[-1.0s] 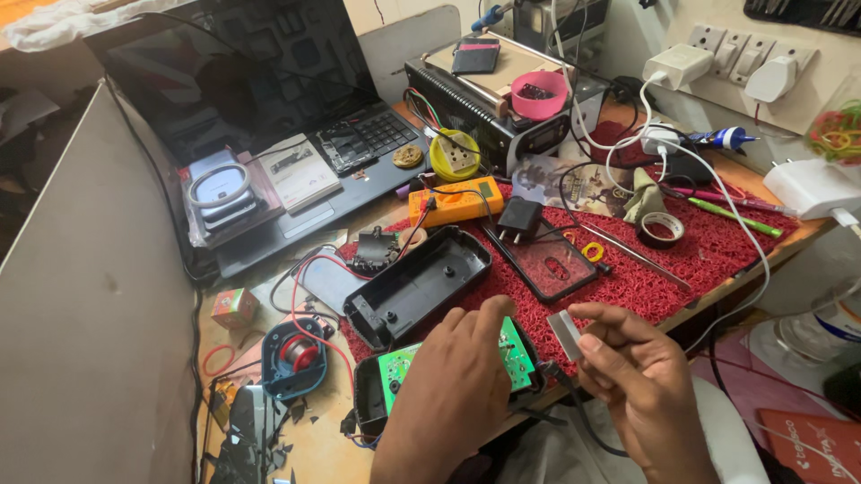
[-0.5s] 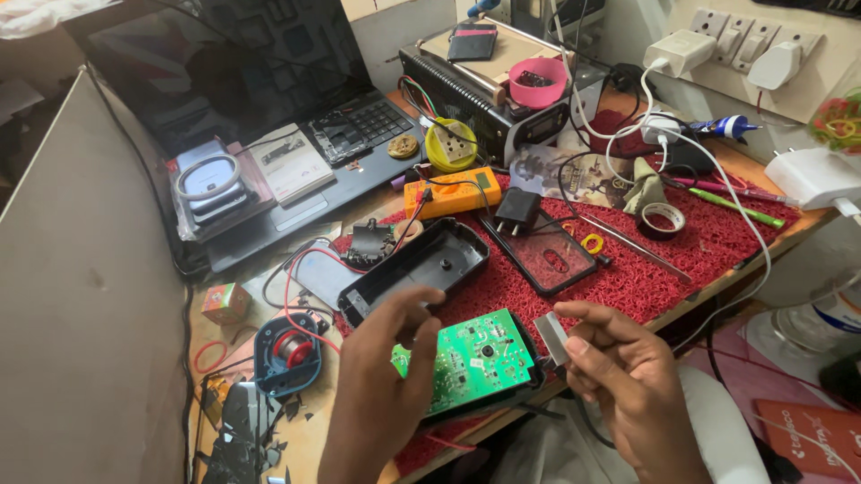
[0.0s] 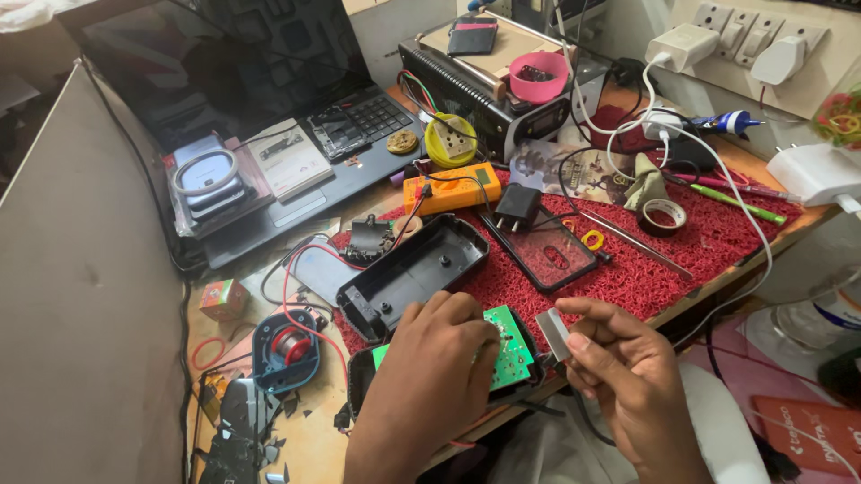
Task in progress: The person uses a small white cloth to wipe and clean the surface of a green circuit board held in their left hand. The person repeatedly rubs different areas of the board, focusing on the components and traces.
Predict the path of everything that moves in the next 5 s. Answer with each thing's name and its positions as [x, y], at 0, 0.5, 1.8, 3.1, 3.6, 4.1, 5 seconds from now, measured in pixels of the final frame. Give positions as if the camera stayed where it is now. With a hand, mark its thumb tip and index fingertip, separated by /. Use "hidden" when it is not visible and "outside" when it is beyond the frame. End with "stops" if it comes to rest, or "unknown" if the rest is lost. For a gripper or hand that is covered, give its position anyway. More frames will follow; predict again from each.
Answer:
small silver-white rectangular blade: [554, 333] [552, 336] [555, 326] [505, 343] [498, 349] stops
left hand: [497, 349]/[493, 345] [491, 341]/[482, 342] [486, 342]/[477, 341] [431, 422]/[355, 352] [439, 429]/[417, 401] stops
right hand: [575, 340]/[562, 308] [574, 342]/[559, 313] [565, 349]/[566, 303] [531, 352]/[521, 337] [529, 369]/[515, 346] [528, 381]/[510, 358] [531, 384]/[506, 359]

